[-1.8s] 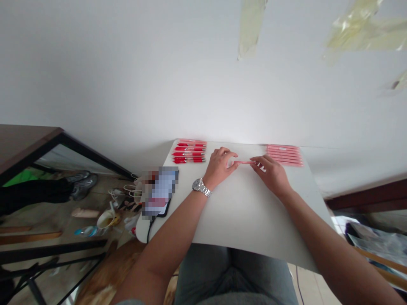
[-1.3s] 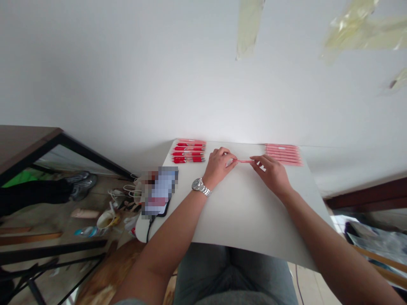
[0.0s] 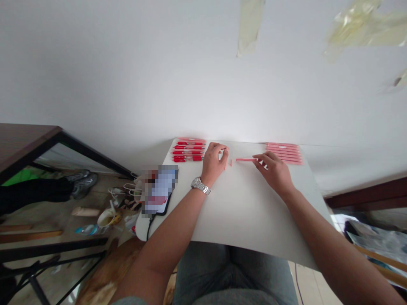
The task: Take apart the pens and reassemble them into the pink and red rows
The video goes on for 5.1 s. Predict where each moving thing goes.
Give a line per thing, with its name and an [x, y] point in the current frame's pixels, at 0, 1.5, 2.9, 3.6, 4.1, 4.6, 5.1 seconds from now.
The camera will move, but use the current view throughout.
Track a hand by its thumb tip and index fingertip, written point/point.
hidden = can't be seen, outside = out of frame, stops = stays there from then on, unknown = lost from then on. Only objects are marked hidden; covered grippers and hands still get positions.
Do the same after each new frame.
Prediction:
pink pen barrel with clip: [252, 160] [251, 160] [248, 158] [256, 151] [261, 147] [262, 147] [253, 154]
pink pen grip sleeve: [241, 159] [238, 158] hidden [226, 163] stops
left hand: [226, 150]/[229, 150] [238, 159]/[239, 158] [227, 153]/[230, 150] [258, 183]/[260, 177] [256, 184]/[263, 179] [254, 180]/[257, 179] [248, 175]/[249, 174]
right hand: [256, 162]/[253, 158] [252, 163]/[251, 161] [255, 161]/[251, 157] [265, 154]/[260, 154] [270, 151]/[266, 154] [272, 152]/[267, 151] [260, 157]/[260, 156]

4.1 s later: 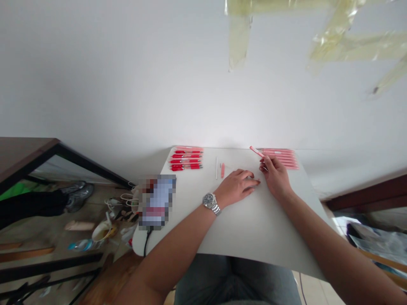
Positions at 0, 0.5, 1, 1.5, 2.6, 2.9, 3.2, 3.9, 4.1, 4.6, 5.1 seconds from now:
pink pen barrel with clip: [258, 152] [258, 153] [250, 160] [248, 163] [240, 168] [238, 170] stops
left hand: [254, 190]/[261, 185] [253, 186]/[255, 185] [246, 181]/[247, 180] [227, 167]/[230, 162] [229, 169]/[234, 167] [230, 169]/[233, 167] [228, 166]/[231, 163] [217, 165]/[219, 162] [219, 165]/[220, 163] [220, 164]/[220, 163] [215, 161]/[217, 160]
right hand: [266, 157]/[262, 159] [268, 157]/[264, 156] [257, 163]/[257, 162] [254, 165]/[253, 163] [245, 176]/[246, 173] [245, 177]/[245, 174] [246, 176]/[245, 172] [244, 177]/[238, 172] stops

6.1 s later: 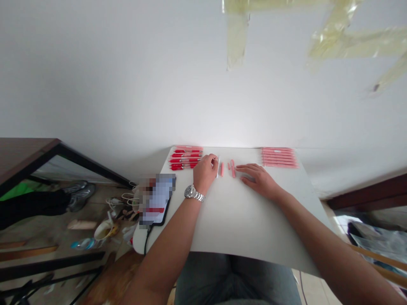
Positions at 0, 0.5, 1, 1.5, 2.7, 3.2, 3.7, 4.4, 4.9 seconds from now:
white pen refill: [218, 168] [219, 167] [218, 165] [218, 165] [215, 164] [217, 159] [220, 161] [215, 161] [215, 161]
right hand: [242, 178]/[235, 171] [251, 167]/[248, 166] [250, 168]/[247, 167] [248, 168]/[245, 168] [248, 169]/[244, 169] [247, 170]/[244, 170] [245, 172]/[241, 170] [240, 180]/[233, 173] [243, 175]/[240, 172]

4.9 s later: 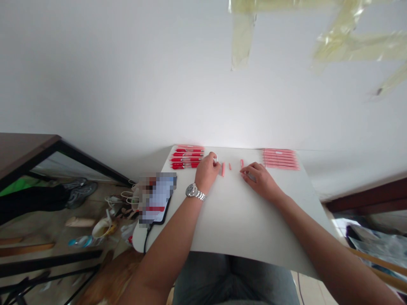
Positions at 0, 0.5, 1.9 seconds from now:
left hand: [218, 164]/[218, 160] [219, 164]/[219, 160] [232, 167]/[233, 162]

